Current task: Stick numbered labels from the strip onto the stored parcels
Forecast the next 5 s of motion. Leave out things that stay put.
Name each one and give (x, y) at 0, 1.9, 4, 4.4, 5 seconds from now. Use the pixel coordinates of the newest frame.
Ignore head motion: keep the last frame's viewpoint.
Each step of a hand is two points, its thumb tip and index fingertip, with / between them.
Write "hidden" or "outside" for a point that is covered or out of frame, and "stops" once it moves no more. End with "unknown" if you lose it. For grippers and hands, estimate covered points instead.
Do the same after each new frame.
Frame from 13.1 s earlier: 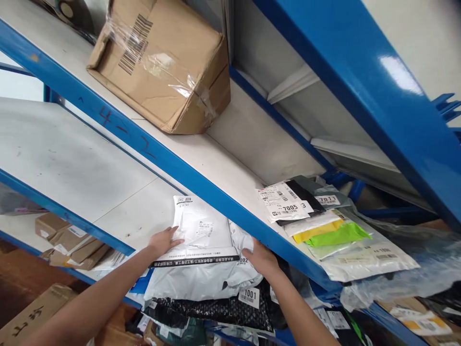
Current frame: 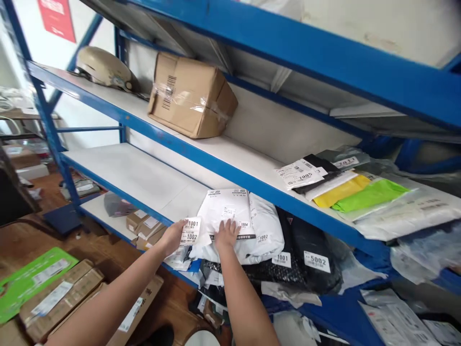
strip of numbered labels: (190, 232) outside hidden outside outside
white mailer with black stripe: (225, 215) (176, 240) hidden hidden hidden
label 1001: (192, 224) outside (105, 339) stops
label 1002: (190, 237) hidden hidden outside outside
left hand: (191, 220)/(194, 225) outside unknown
right hand: (217, 233)/(222, 222) outside (104, 338)/(104, 345) outside outside

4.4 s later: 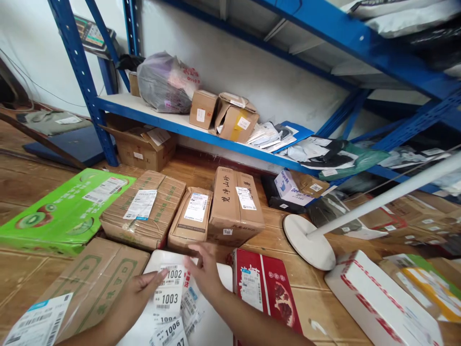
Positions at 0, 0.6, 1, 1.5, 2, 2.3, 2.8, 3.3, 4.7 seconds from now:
strip of numbered labels: (170, 303) (159, 314) (143, 321) (135, 319) (114, 309) (106, 324) (94, 336) (78, 324) (41, 333)
label 1002: (173, 275) (168, 277) (179, 257) (188, 245) stops
label 1003: (169, 299) (162, 301) (156, 293) (145, 313) (128, 275) (126, 267) (120, 277) (103, 273) (141, 240)
label 1004: (166, 320) (154, 328) (149, 318) (134, 310) (118, 301) (112, 294) (102, 303) (85, 298) (65, 275)
label 1005: hidden hidden hidden hidden hidden (107, 313) (95, 329) (77, 327) (48, 307)
left hand: (170, 272)/(171, 290) (166, 271)/(160, 283) (152, 289)/(135, 304) (128, 308)/(103, 330) (119, 285)/(115, 286) (115, 272)/(127, 271) (112, 271)/(117, 274) (96, 267)/(93, 281) (57, 269)/(70, 278)
right hand: (193, 251)/(195, 244) (163, 272)/(168, 273) (176, 256)/(179, 258) (188, 241)/(194, 248) (120, 268)/(122, 271) (121, 263)/(125, 264) (119, 271)/(118, 268) (105, 267)/(102, 271) (67, 268)/(77, 267)

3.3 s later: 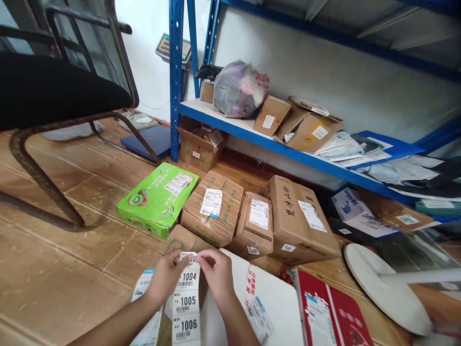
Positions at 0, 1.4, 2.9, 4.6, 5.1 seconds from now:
strip of numbered labels: (187, 300) (176, 300) (89, 313) hidden outside
label 1003: (189, 258) (212, 235) stops
label 1004: (187, 278) (179, 254) (139, 223) hidden hidden
label 1005: (187, 302) (176, 279) (109, 255) outside outside
left hand: (194, 253)/(187, 263) (178, 249)/(181, 258) (102, 255)/(105, 270) unknown
right hand: (198, 255)/(195, 258) (185, 250)/(183, 249) (143, 223)/(144, 230) outside outside

